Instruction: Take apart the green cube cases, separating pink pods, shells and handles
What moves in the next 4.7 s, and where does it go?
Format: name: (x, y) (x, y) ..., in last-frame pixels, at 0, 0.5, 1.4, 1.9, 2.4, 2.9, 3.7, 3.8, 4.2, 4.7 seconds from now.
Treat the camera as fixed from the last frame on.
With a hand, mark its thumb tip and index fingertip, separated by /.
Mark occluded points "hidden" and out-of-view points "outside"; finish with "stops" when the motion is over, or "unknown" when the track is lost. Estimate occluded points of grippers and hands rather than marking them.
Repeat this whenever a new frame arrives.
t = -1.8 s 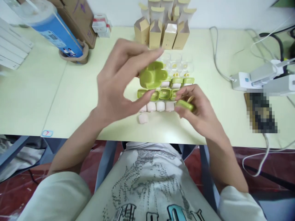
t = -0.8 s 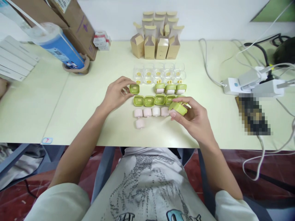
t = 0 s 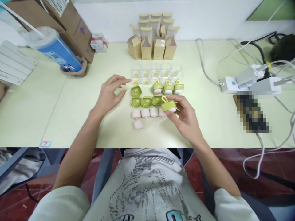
green cube shell: (169, 106) (159, 104) (156, 109) (127, 90) (130, 92) (155, 110) (148, 88) (146, 88) (144, 89) (144, 90)
pink pod: (171, 110) (164, 109) (165, 109) (149, 124) (147, 124) stops
left hand: (130, 89)/(133, 83) (159, 107)/(162, 101) (154, 113)/(164, 99) (132, 97)/(130, 81) (135, 98)/(136, 86) (149, 110)/(158, 109) (135, 89)/(134, 88) (136, 89)/(135, 88) (133, 88)/(136, 88) (132, 88)/(137, 89)
right hand: (165, 111)/(166, 98) (165, 113)/(158, 100) (163, 111)/(163, 104) (145, 128)/(146, 121) (147, 126)/(146, 119) (160, 114)/(156, 108) (155, 83)/(149, 87) (153, 85)/(149, 87) (150, 85)/(145, 88) (148, 86)/(144, 87)

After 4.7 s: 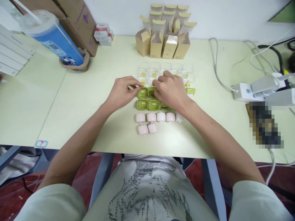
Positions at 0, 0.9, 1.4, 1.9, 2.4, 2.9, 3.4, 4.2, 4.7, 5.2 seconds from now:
green cube shell: hidden (166, 90) (167, 91) (167, 70) (170, 107) (171, 118) (170, 119) (150, 98) (187, 121) (169, 89)
pink pod: hidden (165, 94) (166, 90) (167, 81) (177, 110) (175, 119) (178, 118) (163, 127) stops
left hand: (139, 88)/(144, 89) (133, 85)/(138, 84) (130, 85)/(136, 85) (144, 91)/(151, 80) (168, 110)/(172, 101) (164, 116)/(173, 114) (174, 128)/(174, 108) (151, 106)/(152, 86) (167, 118)/(185, 119) (144, 100)/(148, 93)
right hand: (157, 88)/(151, 87) (166, 91)/(165, 86) (169, 95)/(166, 88) (168, 78)/(166, 71) (171, 111)/(169, 97) (176, 120)/(167, 111) (175, 122)/(172, 109) (166, 131)/(161, 125) (183, 123)/(178, 115) (172, 88)/(166, 86)

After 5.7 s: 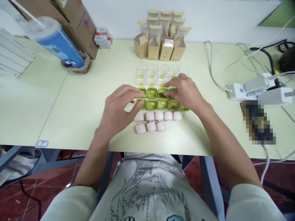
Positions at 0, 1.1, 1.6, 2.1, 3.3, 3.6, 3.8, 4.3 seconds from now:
green cube shell: hidden (175, 90) (208, 96) (202, 106) (185, 105) (178, 107) (176, 108) (176, 109)
green cube shell: hidden (187, 90) (222, 98) (215, 108) stops
pink pod: hidden (175, 94) (208, 101) (202, 110) (185, 104) (178, 105) (175, 106) (175, 104)
left hand: (141, 98)/(146, 99) (144, 100)/(149, 102) (148, 92)/(152, 94) unknown
right hand: (164, 88)/(163, 87) (181, 90)/(177, 89) (216, 98)/(210, 96) (210, 107)/(203, 104) (194, 102)/(182, 88) (181, 106)/(173, 98) (171, 110)/(169, 98) (172, 108)/(170, 100)

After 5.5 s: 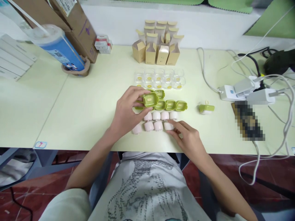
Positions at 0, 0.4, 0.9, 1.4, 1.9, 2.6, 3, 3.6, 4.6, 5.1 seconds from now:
green cube shell: (150, 99) (160, 108) (180, 93) (170, 94) stops
left hand: (153, 108)/(152, 95) (161, 113)/(162, 102) (151, 106)/(160, 95) (139, 133)/(139, 123) (138, 131)/(138, 114) (141, 120)/(144, 113) (141, 118)/(144, 114) (143, 117)/(146, 113) (143, 129)/(144, 122) (146, 128)/(146, 123)
right hand: (168, 129)/(165, 121) (176, 123)/(176, 116) (179, 95)/(179, 92) (169, 93)/(171, 94) (180, 108)/(177, 109) (171, 117)/(169, 111) (170, 116)/(169, 112) (172, 116)/(172, 112) (166, 127)/(167, 122) (164, 127)/(162, 123)

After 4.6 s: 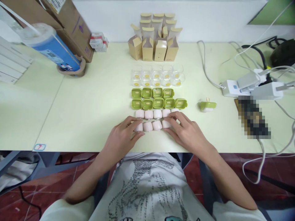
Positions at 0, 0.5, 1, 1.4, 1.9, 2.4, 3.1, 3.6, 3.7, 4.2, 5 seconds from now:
green cube shell: (207, 105) (207, 105) (207, 105) (207, 105) (207, 105) (207, 105) (207, 105) (207, 105) (207, 105) (207, 105) (168, 110)
pink pod: (208, 109) (208, 109) (208, 109) (208, 109) (208, 109) (208, 109) (208, 109) (208, 109) (208, 109) (208, 109) (172, 116)
left hand: (141, 129)/(143, 122) (144, 128)/(145, 123) (145, 126)/(145, 121) (146, 126)/(146, 122) (145, 126)/(144, 123) (147, 126)/(142, 119) (146, 127)/(144, 115) (145, 127)/(144, 120) (145, 127)/(145, 120) (144, 124)/(139, 113) (164, 118)/(169, 107)
right hand: (165, 126)/(166, 121) (163, 126)/(161, 122) (165, 124)/(162, 122) (166, 124)/(163, 122) (165, 123)/(163, 121) (163, 124)/(161, 119) (163, 125)/(165, 123) (160, 125)/(159, 118) (160, 126)/(158, 118) (204, 105)/(210, 96) (168, 119)/(165, 105)

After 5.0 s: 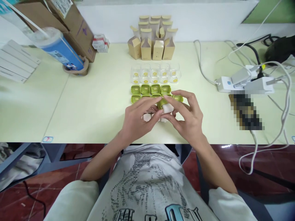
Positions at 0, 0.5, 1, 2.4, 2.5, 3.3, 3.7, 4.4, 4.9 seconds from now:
green cube shell: (164, 103) (160, 104) (155, 107) (148, 98) (149, 99) (162, 106) (161, 109) (164, 110) (166, 113)
pink pod: (168, 109) (163, 108) hidden (174, 116) (173, 116) hidden hidden hidden hidden
left hand: (160, 109)/(164, 99) (152, 108)/(159, 99) (148, 113)/(158, 109) (148, 105)/(151, 91) (149, 106)/(152, 91) (167, 119)/(161, 101) (164, 122)/(161, 102) (167, 123)/(164, 104) (165, 126)/(166, 108)
right hand: (163, 111)/(161, 98) (162, 114)/(152, 104) (156, 120)/(147, 115) (171, 121)/(175, 115) (169, 121)/(174, 114) (166, 109)/(168, 108) (168, 109)/(167, 110) (164, 112)/(169, 113) (162, 115)/(170, 113)

